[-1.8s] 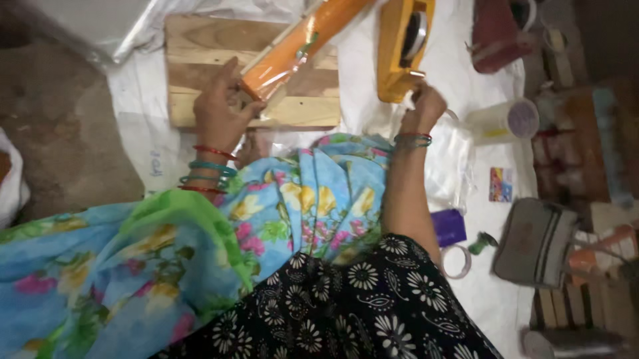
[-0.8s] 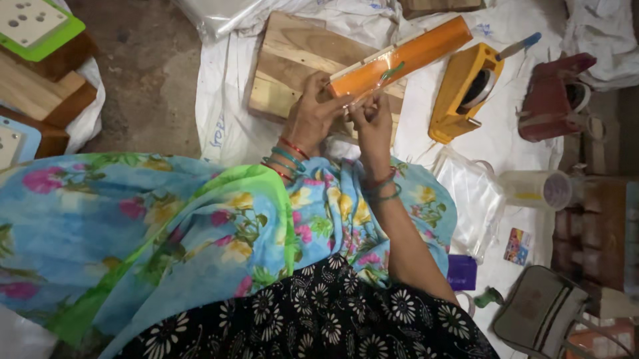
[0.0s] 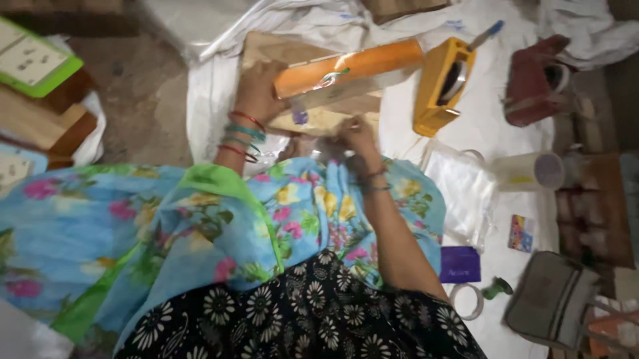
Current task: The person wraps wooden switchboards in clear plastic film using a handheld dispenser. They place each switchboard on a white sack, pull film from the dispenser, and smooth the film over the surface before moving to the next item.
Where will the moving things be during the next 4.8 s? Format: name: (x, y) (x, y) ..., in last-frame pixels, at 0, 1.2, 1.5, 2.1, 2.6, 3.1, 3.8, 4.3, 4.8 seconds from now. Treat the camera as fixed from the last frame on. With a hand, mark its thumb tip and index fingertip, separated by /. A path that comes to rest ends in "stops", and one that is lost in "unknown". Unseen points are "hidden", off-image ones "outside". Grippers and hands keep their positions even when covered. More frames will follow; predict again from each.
orange wooden switchboard in clear plastic: (347, 76) (325, 95) (327, 96) (307, 98) (306, 97) (314, 93) (405, 56) (401, 67) (402, 74)
left hand: (289, 103)/(286, 67) (407, 115)/(424, 64) (373, 112)/(379, 68) (356, 108)/(358, 66) (356, 105)/(374, 80) (364, 106)/(373, 63) (379, 92)/(387, 19) (422, 27)/outside (412, 16)/(405, 9)
right hand: (340, 126)/(345, 124) (479, 117)/(473, 115) (484, 121)/(479, 126) (417, 107)/(414, 108) (371, 105)/(385, 105) (367, 105)/(374, 114) (364, 118)/(385, 90) (353, 109)/(387, 86) (352, 116)/(372, 95)

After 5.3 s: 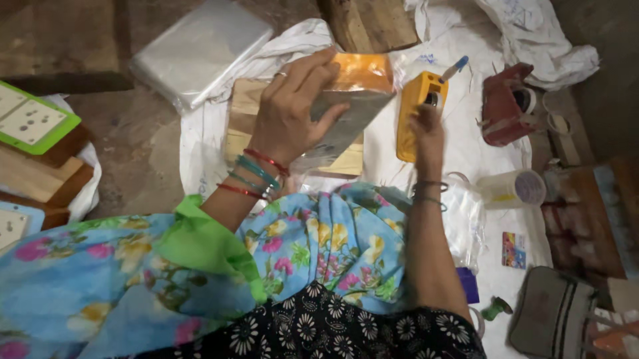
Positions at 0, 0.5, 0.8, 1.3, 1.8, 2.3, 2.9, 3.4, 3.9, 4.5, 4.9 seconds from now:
orange wooden switchboard in clear plastic: (344, 105) (365, 97) (360, 102) (366, 105) (367, 108) (356, 114) (338, 95) (335, 98) (346, 107) (356, 104) (351, 119)
left hand: (342, 111)/(334, 73) (362, 110)/(349, 76) (373, 115)/(372, 65) (383, 118)/(388, 62) (380, 121)/(392, 98) (362, 132)/(350, 62) (323, 152)/(281, 98) (319, 158)/(284, 113) (348, 129)/(318, 79) (357, 131)/(360, 99) (341, 119)/(344, 95)
right hand: (411, 128)/(419, 114) (440, 126)/(439, 125) (442, 147)/(440, 150) (445, 116)/(441, 112) (398, 117)/(416, 115) (400, 136)/(404, 139) (436, 116)/(434, 114) (431, 135)/(428, 139) (422, 122)/(418, 120) (373, 118)/(390, 107) (363, 134)/(381, 133)

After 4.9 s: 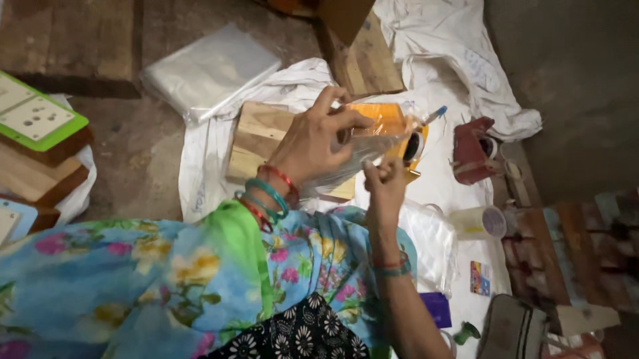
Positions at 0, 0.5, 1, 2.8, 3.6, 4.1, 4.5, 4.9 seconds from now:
orange wooden switchboard in clear plastic: (361, 140) (364, 134) (371, 133) (409, 122) (400, 128) (349, 108) (367, 129) (360, 131)
left hand: (359, 137)/(364, 116) (360, 97)/(345, 80) (372, 132)/(364, 101) (406, 126)/(406, 113) (401, 136)/(414, 98) (354, 101)/(347, 70) (380, 108)/(362, 81) (371, 87)/(366, 83)
right hand: (367, 155)/(382, 156) (358, 155)/(403, 125) (363, 156)/(391, 131) (472, 124)/(465, 122) (406, 117)/(416, 100) (426, 106)/(431, 95) (387, 124)/(417, 98) (385, 124)/(411, 90)

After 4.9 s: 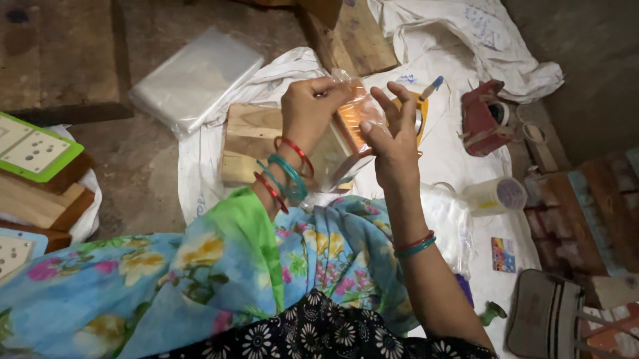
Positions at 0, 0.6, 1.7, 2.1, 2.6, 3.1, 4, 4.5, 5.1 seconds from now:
orange wooden switchboard in clear plastic: (344, 135) (356, 129) (343, 128) (349, 124) (329, 115) (347, 119) (350, 117) (310, 118) (304, 161)
left hand: (349, 89)/(345, 86) (363, 121)/(357, 87) (362, 144)/(337, 105) (365, 142)/(336, 103) (317, 76)/(311, 81) (334, 93)/(308, 40) (342, 98)/(346, 65) (296, 59)/(279, 43) (228, 162)/(227, 154)
right hand: (366, 125)/(391, 86) (391, 106)/(406, 68) (422, 102)/(412, 109) (407, 144)/(404, 143) (404, 154)/(403, 157) (430, 106)/(425, 104) (378, 103)/(394, 90) (343, 183)/(339, 177) (343, 199)/(340, 198)

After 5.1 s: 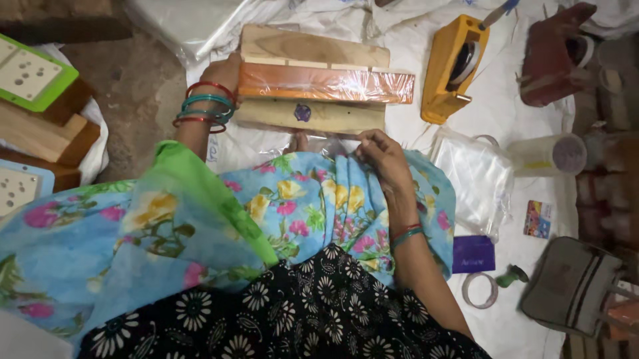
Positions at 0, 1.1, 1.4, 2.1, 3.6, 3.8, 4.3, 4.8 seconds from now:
orange wooden switchboard in clear plastic: (324, 86) (314, 73) (315, 82) (338, 100) (373, 128) (389, 133) (383, 126) (394, 122)
left hand: (234, 80)/(233, 69) (284, 87)/(304, 67) (288, 105)/(286, 60) (319, 126)/(326, 93) (394, 114)/(390, 93) (382, 116)/(380, 76) (377, 117)/(381, 98) (414, 123)/(396, 115)
right hand: (364, 140)/(361, 139) (363, 138)/(358, 138) (364, 137)/(358, 137) (368, 110)/(348, 113) (401, 134)/(373, 119) (419, 134)/(381, 120) (418, 134)/(392, 117) (386, 136)/(377, 137)

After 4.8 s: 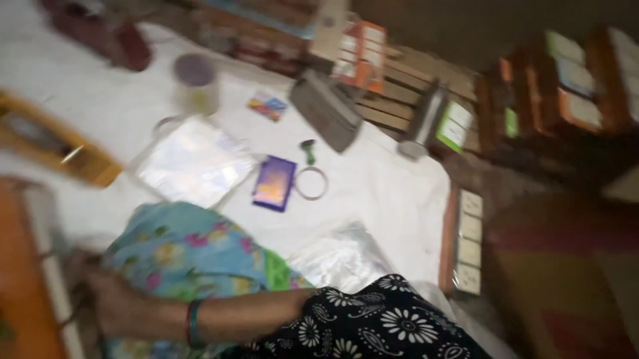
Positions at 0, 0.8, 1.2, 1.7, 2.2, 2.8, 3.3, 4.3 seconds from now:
orange wooden switchboard in clear plastic: (25, 279) (182, 189) (450, 97) (582, 63) (603, 84) (608, 89) (630, 69) hidden
left hand: (58, 240)/(39, 251) (213, 164)/(174, 135) (351, 193)/(332, 152) (328, 268)/(349, 260) (335, 267)/(345, 257) (332, 267)/(346, 260) (334, 256)/(356, 246) outside
right hand: (76, 259)/(76, 264) (205, 259)/(182, 221) (430, 170)/(419, 146) (542, 106)/(597, 76) (579, 93)/(618, 73) (580, 82)/(605, 79) (433, 139)/(449, 126) (87, 294)/(73, 294)

